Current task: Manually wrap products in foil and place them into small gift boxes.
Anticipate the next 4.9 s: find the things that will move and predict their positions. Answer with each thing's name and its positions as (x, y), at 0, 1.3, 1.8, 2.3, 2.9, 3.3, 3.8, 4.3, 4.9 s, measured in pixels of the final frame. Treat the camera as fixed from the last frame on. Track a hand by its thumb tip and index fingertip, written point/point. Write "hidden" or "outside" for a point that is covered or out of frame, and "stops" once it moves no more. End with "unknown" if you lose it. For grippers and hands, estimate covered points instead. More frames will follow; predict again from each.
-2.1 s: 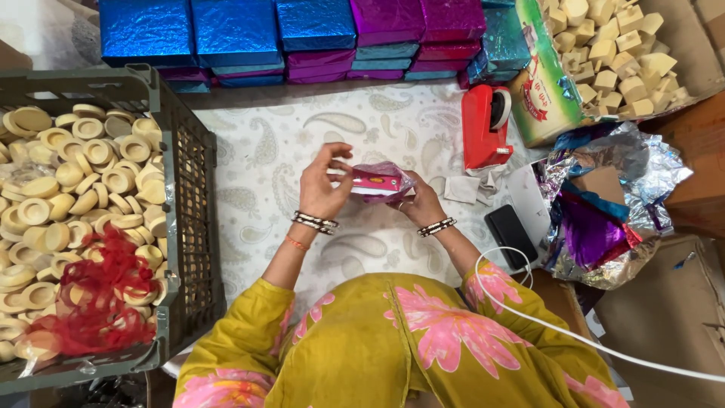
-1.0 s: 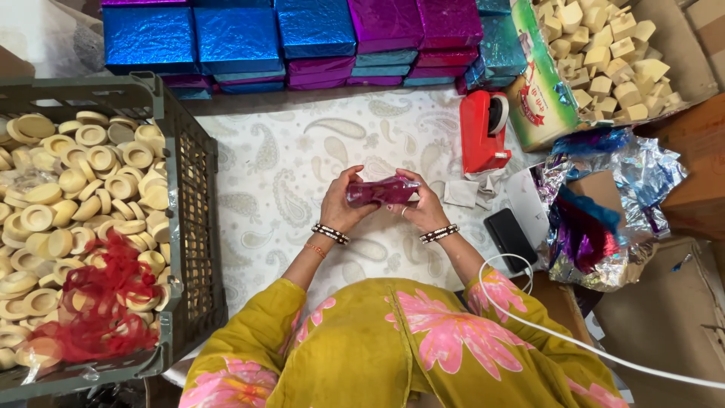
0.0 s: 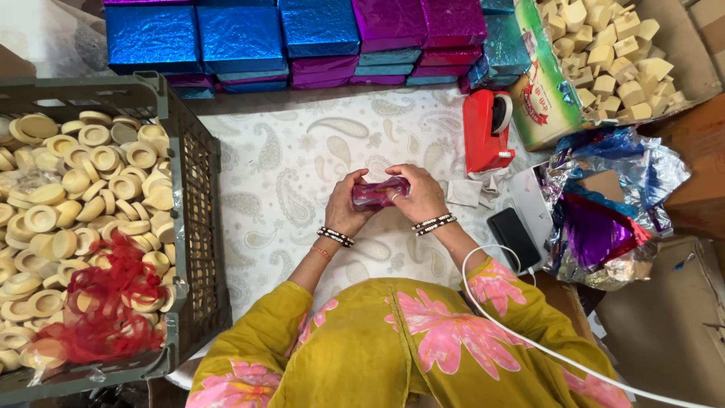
left hand: (383, 209)/(366, 171) (378, 204)/(346, 174) (377, 197)/(370, 177) (375, 196)/(357, 166) (372, 187)/(367, 171) (371, 178)/(371, 174) (381, 201)/(382, 190) (379, 205)/(374, 180) (379, 206)/(376, 180)
right hand: (391, 194)/(390, 172) (404, 202)/(407, 169) (393, 199)/(396, 179) (406, 188)/(422, 175) (386, 205)/(384, 186) (380, 205)/(382, 181) (387, 203)/(381, 181) (392, 202)/(388, 174) (412, 195)/(423, 181)

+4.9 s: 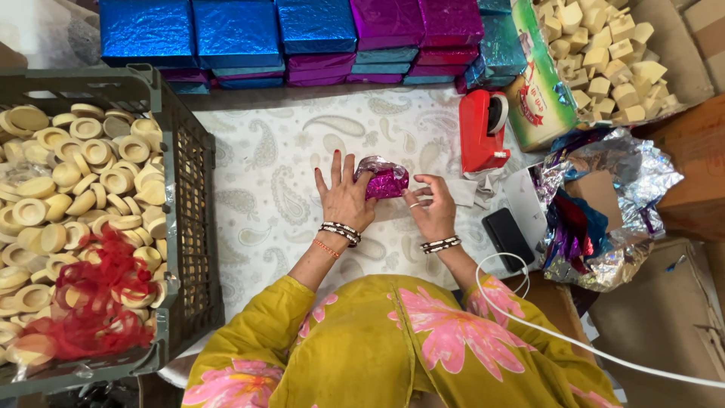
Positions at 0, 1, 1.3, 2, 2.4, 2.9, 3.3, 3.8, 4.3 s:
box wrapped in magenta foil: (382, 180) (381, 175) (380, 173) stops
left hand: (373, 203)/(370, 176) (375, 194)/(370, 168) (377, 191)/(369, 167) (375, 187)/(367, 163) (377, 187)/(368, 163) (357, 182)/(334, 172) (368, 183)/(364, 180) (366, 178)/(363, 178) (341, 180)/(328, 162)
right hand: (406, 192)/(417, 177) (400, 180)/(406, 166) (404, 174)/(407, 167) (386, 172)/(397, 147) (383, 170)/(390, 150) stops

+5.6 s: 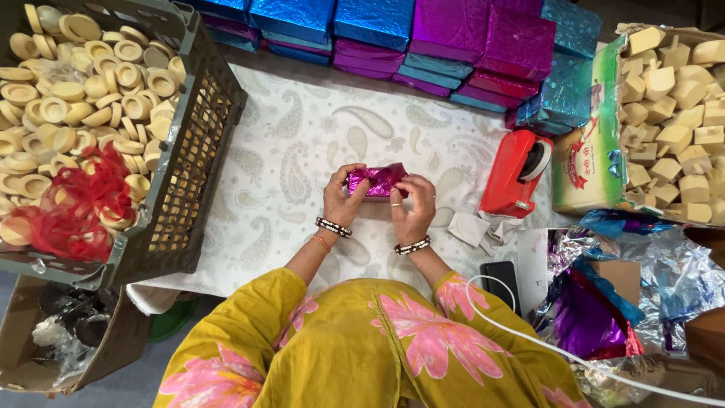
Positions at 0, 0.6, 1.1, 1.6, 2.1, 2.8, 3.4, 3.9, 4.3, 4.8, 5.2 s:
left hand: (368, 182)/(363, 167) (368, 180)/(363, 165) (369, 182)/(368, 166) (362, 187)/(370, 176) (363, 190)/(371, 178) (363, 189)/(371, 177) (362, 190)/(370, 184) (377, 200)/(373, 181) stops
right hand: (394, 189)/(400, 185) (390, 188)/(390, 182) (389, 189)/(392, 182) (394, 194)/(395, 176) (392, 196)/(409, 169) (402, 190)/(407, 170) (401, 199)/(395, 193) (402, 197)/(396, 191) (400, 194)/(398, 186) stops

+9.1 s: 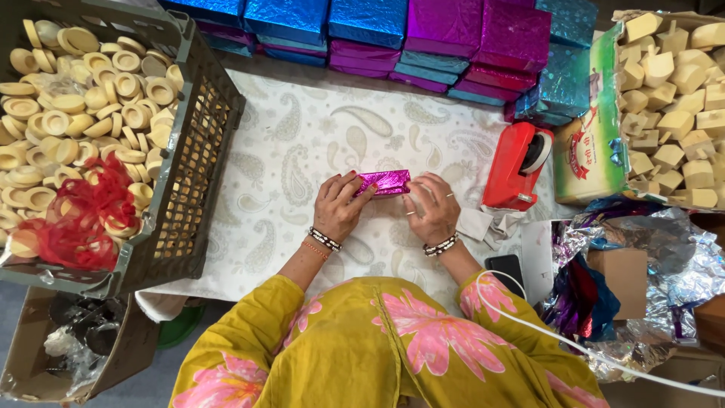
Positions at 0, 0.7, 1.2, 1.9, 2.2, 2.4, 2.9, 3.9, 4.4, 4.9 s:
right hand: (407, 196)/(410, 182) (401, 196)/(394, 181) (413, 195)/(414, 182) (543, 198)/(547, 197) (534, 193)/(538, 195) (532, 194)/(532, 195) (536, 195)/(536, 190) (533, 215)/(525, 215) (526, 211)/(521, 216) (520, 212)/(517, 217)

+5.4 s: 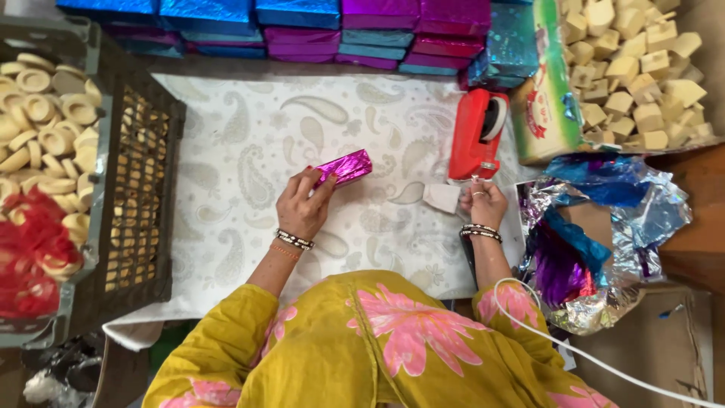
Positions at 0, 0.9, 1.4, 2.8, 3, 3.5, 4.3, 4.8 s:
box wrapped in magenta foil: (342, 169) (339, 170) (341, 170) (324, 187) (321, 192) (340, 180) (351, 169) (436, 101)
left hand: (328, 185)/(333, 177) (324, 189)/(331, 177) (326, 190)/(332, 178) (309, 207)/(311, 192) (310, 209)/(306, 193) (303, 196)/(304, 184) (322, 201)/(308, 167) (339, 190)/(318, 158)
right hand: (475, 181)/(473, 185) (347, 176)/(350, 183) (351, 179)/(362, 196) (352, 197)/(353, 168) (350, 207)/(352, 180) (345, 209)/(337, 193) (389, 183)/(389, 164) (470, 124)/(468, 117)

